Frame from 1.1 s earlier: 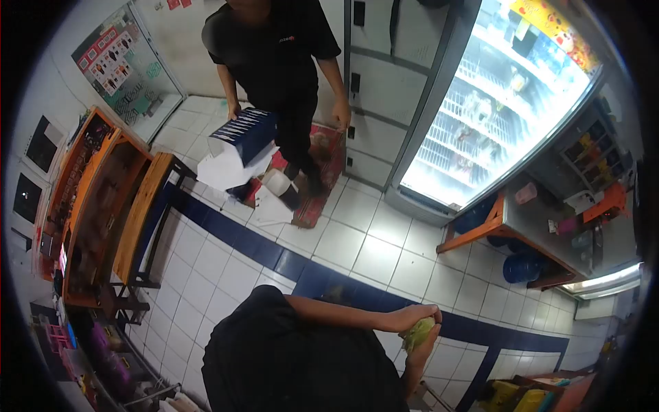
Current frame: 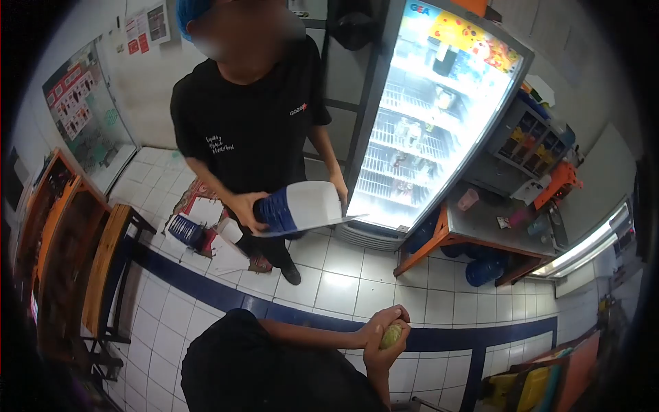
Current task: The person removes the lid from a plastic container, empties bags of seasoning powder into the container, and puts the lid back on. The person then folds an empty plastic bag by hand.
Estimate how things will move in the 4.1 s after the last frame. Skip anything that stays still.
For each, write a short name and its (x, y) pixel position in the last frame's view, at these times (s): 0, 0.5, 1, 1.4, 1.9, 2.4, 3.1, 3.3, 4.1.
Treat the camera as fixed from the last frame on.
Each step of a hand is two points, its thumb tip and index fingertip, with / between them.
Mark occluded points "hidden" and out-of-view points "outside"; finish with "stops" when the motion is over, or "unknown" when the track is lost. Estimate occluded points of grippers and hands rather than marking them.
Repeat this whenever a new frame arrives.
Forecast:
crumpled green-stained plastic bag: (391, 335) (426, 359) (426, 378) (379, 409) outside outside hidden hidden hidden
left hand: (401, 310)/(406, 323) (423, 343)/(430, 351) (423, 386)/(436, 373) (366, 410)/(380, 410) outside (140, 409)/(139, 410) unknown
right hand: (384, 329)/(391, 321) (431, 348)/(426, 344) (433, 381)/(434, 372) (379, 407)/(385, 404) outside outside unknown

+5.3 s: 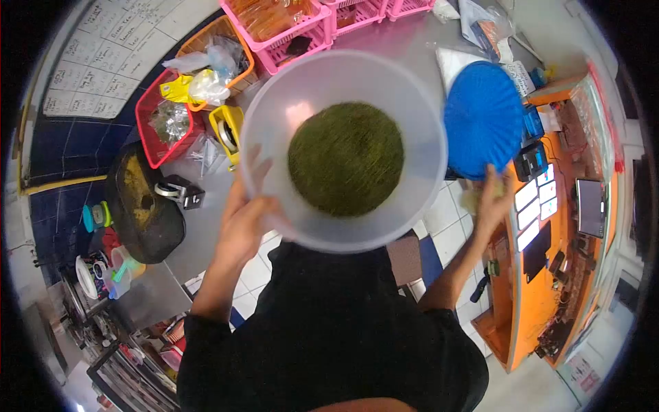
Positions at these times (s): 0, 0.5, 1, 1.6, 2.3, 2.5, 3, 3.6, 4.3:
crumpled green-stained plastic bag: (473, 199) hidden hidden (436, 139) (471, 130) (496, 110) (483, 107) (462, 107) (408, 195)
translucent plastic container of green powder: (343, 152) (383, 70) (379, 73) (376, 68) (430, 50) (440, 41) (406, 70) (397, 79) (397, 79)
round blue ribbed lid: (483, 119) (420, 51) (378, 50) (387, 51) (432, 43) (439, 38) (414, 54) (404, 43) (404, 43)
left hand: (268, 201)/(254, 150) (369, 89)/(351, 68) (381, 65)/(370, 35) (360, 28)/(341, 16) outside (478, 37)/(479, 7) (361, 38)/(331, 36) (392, 118)/(408, 118) (396, 205)/(390, 194)
right hand: (488, 166)/(492, 168) (454, 124)/(450, 108) (435, 132)/(427, 115) (429, 127)/(429, 115) (451, 120)/(455, 108) (474, 101)/(481, 97) (461, 72)/(466, 83) (486, 71)/(483, 82) (424, 190)/(423, 192)

